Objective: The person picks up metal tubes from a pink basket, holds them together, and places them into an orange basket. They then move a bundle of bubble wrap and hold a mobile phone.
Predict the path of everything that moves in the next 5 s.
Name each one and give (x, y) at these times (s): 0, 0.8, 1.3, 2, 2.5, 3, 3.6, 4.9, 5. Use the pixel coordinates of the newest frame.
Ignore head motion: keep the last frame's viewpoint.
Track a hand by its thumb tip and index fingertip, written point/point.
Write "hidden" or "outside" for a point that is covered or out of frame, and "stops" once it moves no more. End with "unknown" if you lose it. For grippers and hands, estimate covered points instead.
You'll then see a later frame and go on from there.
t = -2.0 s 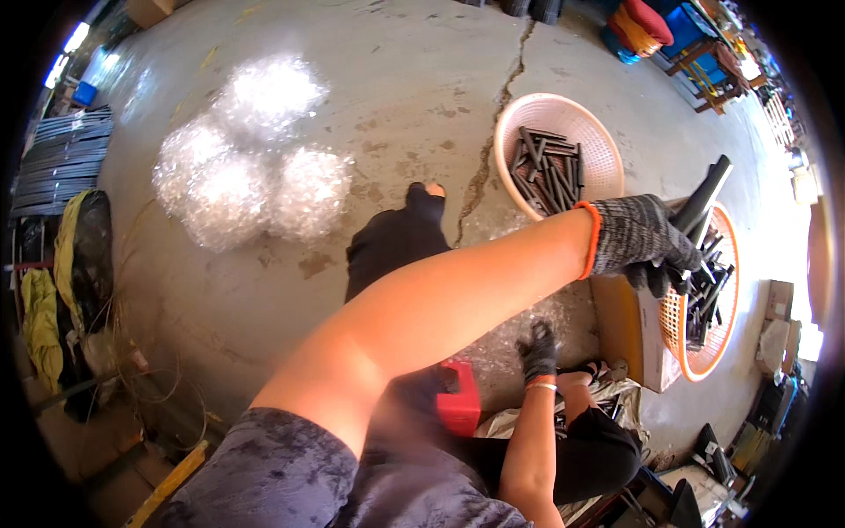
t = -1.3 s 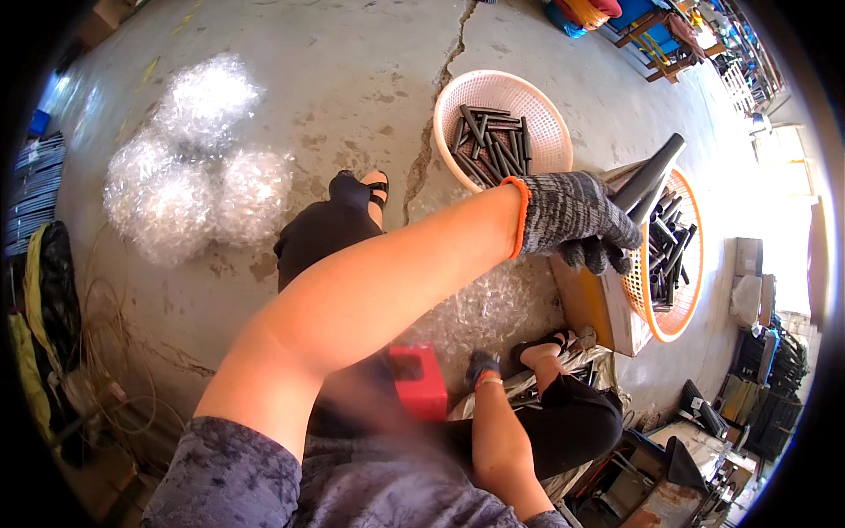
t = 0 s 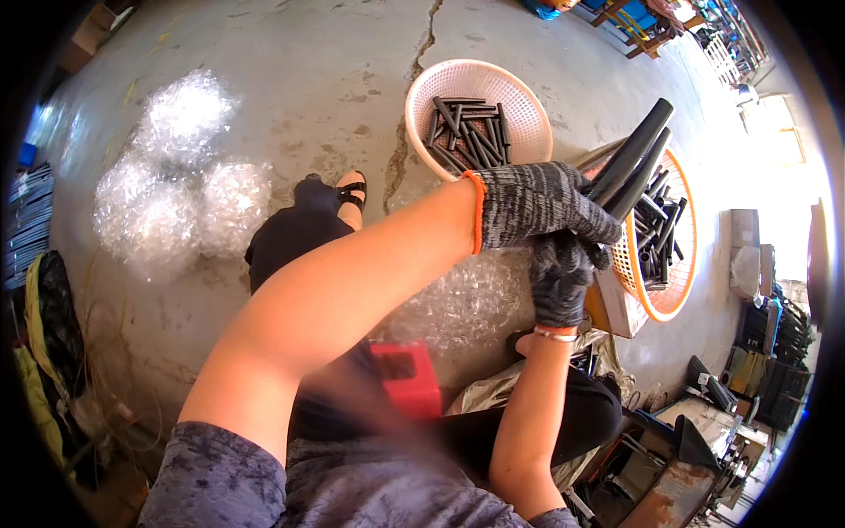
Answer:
bunch of dark metal tubes: (626, 169) (633, 161) (625, 165) (603, 164) (573, 99) (558, 80) (585, 160) (585, 164) (589, 167)
left hand: (621, 231)/(610, 239) (624, 244)/(608, 252) (603, 252)/(587, 246) (592, 189)/(571, 170) (590, 142)/(570, 149) (583, 115)/(568, 128) (595, 203)/(570, 195) (598, 205)/(594, 209) (600, 207)/(596, 210)
right hand: (534, 247)/(554, 217) (470, 316)/(472, 301) (538, 248)/(546, 228) (475, 293)/(476, 296) (490, 272)/(503, 255) (460, 311)/(463, 305) (553, 246)/(552, 230) (574, 255)/(567, 237) (567, 257)/(562, 238)

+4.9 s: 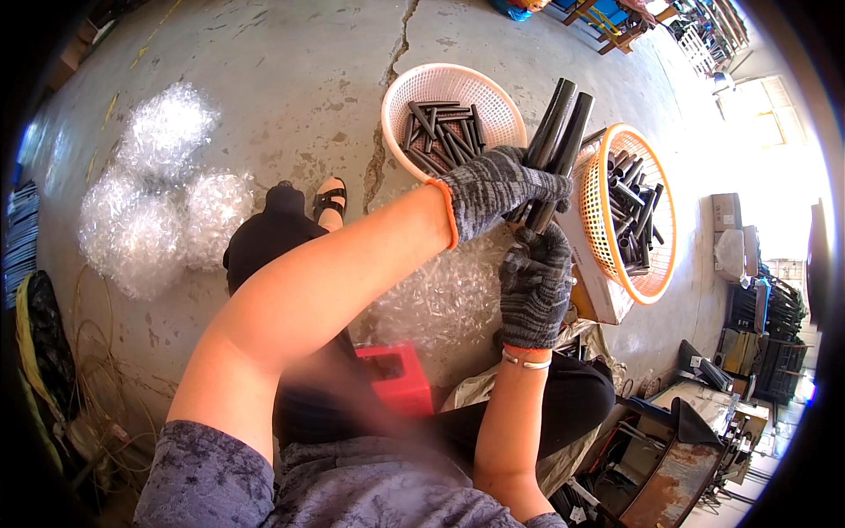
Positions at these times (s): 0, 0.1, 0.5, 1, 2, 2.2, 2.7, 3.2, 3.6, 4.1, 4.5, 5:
bunch of dark metal tubes: (553, 152) (557, 154) (562, 159) (553, 152) (555, 153) (557, 162) (550, 161) (552, 165) (551, 169) (558, 176) (562, 187) (508, 147)
left hand: (569, 188)/(566, 194) (571, 190)/(568, 194) (576, 205)/(571, 194) (568, 188)/(567, 192) (566, 210)/(567, 197) (567, 218)/(566, 201) (568, 210)/(557, 196) (573, 219)/(560, 199) (572, 219)/(558, 204) (567, 222)/(560, 209) (567, 231)/(565, 219) (536, 190)/(532, 177)
right hand: (550, 239)/(542, 224) (543, 242)/(537, 225) (536, 238)/(526, 232) (525, 248)/(524, 244) (538, 253)/(536, 249) (542, 249)/(539, 249) (531, 253)/(533, 251) (536, 254)/(538, 243) (542, 254)/(537, 247) (536, 256)/(534, 251) (525, 252)/(520, 251) (508, 264)/(499, 258)

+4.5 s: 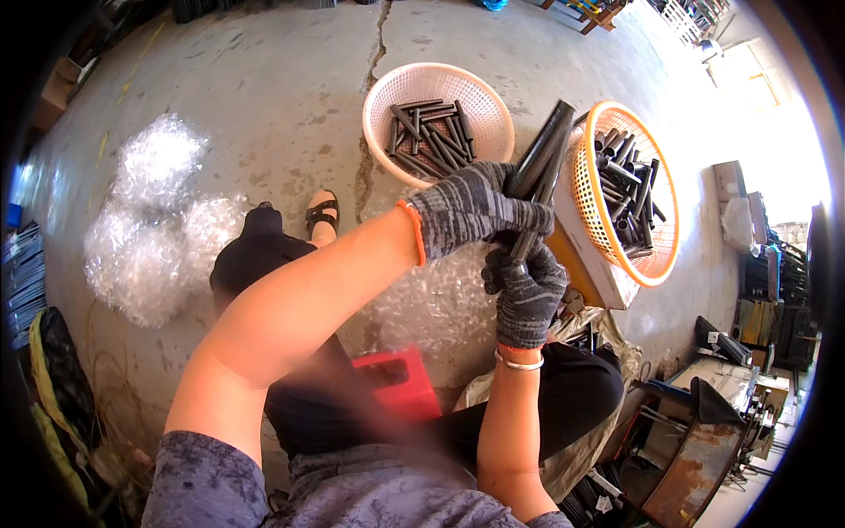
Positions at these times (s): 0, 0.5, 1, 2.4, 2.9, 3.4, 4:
bunch of dark metal tubes: (537, 174) (476, 140) (472, 151) (452, 154) (443, 160) (403, 236) hidden
left hand: (546, 221)/(546, 208) (511, 182)/(506, 169) (503, 185)/(502, 161) (475, 182)/(472, 160) (454, 177)/(458, 169) (409, 236)/(408, 235) (407, 185)/(392, 179)
right hand: (508, 247)/(505, 246) (493, 260)/(485, 255) (498, 235)/(488, 226) (480, 312)/(468, 288) (473, 326)/(463, 315) (488, 314)/(476, 304) (489, 325)/(483, 319)

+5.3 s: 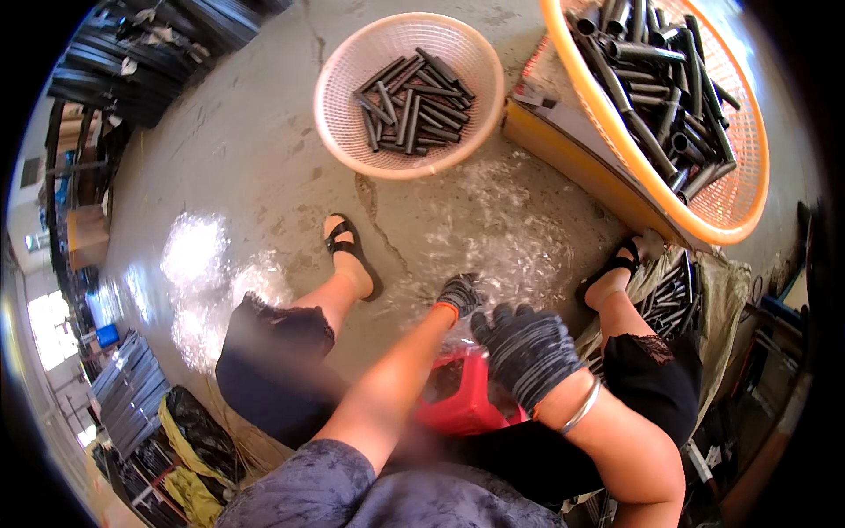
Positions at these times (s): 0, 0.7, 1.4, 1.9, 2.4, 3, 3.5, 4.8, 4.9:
ball of clear plastic wrap: (260, 281) (260, 281) (272, 294) (218, 230) (532, 326) (414, 177) (451, 330) (397, 190) (395, 219)
loose clear plastic strips: (495, 244) (495, 244) (495, 244) (489, 261) (434, 456) (466, 355) hidden (430, 369) (467, 388)
left hand: (483, 300)/(480, 273) (202, 329)/(175, 320) (280, 305)/(262, 297) (199, 252)/(172, 223) (463, 403)/(522, 381) (282, 181)/(258, 146) (425, 282)/(449, 284) (299, 180)/(303, 165) (332, 198)/(321, 177)
right hand: (493, 348)/(490, 324) (545, 335)/(532, 286) (456, 322)/(442, 311) (507, 260)/(507, 236) (539, 366)/(509, 257) (454, 352)/(447, 324) (511, 344)/(507, 303) (476, 399)/(463, 365) (507, 367)/(505, 338)

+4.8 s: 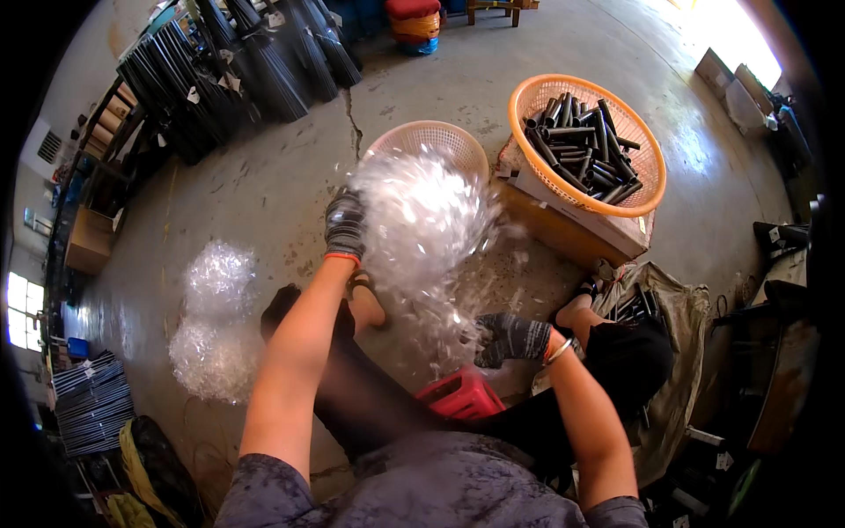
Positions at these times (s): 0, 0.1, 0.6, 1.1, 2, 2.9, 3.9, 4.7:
ball of clear plastic wrap: (422, 224) (417, 249) (458, 250) (448, 267) (350, 246) (407, 140) (397, 219) (475, 255)
loose clear plastic strips: (446, 327) (474, 344) hidden hidden hidden hidden (502, 306) hidden
left hand: (373, 197)/(373, 192) (385, 218)/(378, 205) (427, 244)/(437, 242) (393, 243)/(396, 232) (365, 267)/(364, 247) (351, 195)/(332, 177) (359, 218)/(347, 189) (468, 283)/(461, 243)
right hand: (481, 351)/(470, 325) (501, 321)/(497, 298) (472, 295)/(466, 279) (495, 299)/(486, 272) (515, 248)/(500, 232) (530, 197)/(536, 182) (512, 260)/(507, 222) (501, 268)/(497, 235)

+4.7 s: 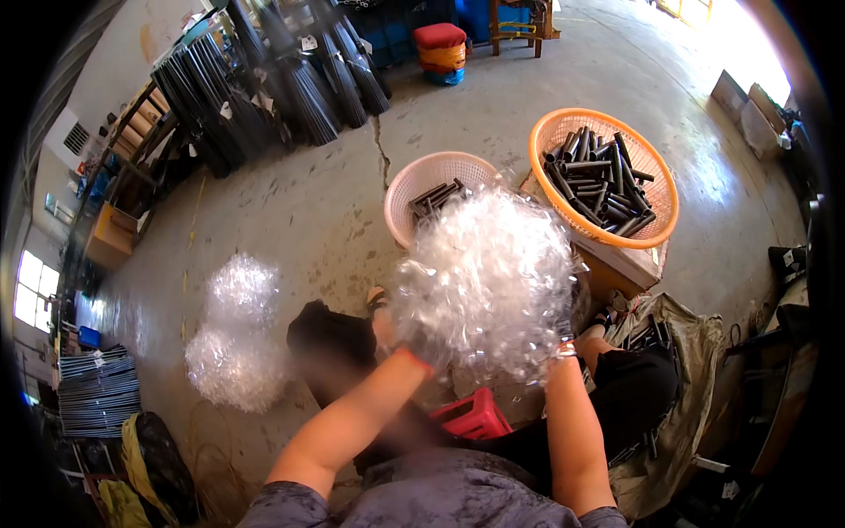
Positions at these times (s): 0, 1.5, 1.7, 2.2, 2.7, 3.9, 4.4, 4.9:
ball of clear plastic wrap: (491, 284) (468, 233) (443, 221) (416, 225) (455, 295) (443, 222) (392, 197) (395, 198)
left hand: (483, 310)/(478, 272) (442, 257)/(437, 232) (397, 224)/(399, 208) (373, 230)/(361, 208) (420, 283)/(434, 272) (447, 270)/(452, 250) (389, 229)/(396, 214) (376, 236)/(374, 213)
right hand: (515, 297)/(513, 265) (497, 307)/(509, 276) (496, 324)/(485, 300) (501, 325)/(505, 311) (515, 268)/(508, 252) (531, 264)/(481, 259) (537, 295)/(502, 303) (512, 368)/(513, 358)

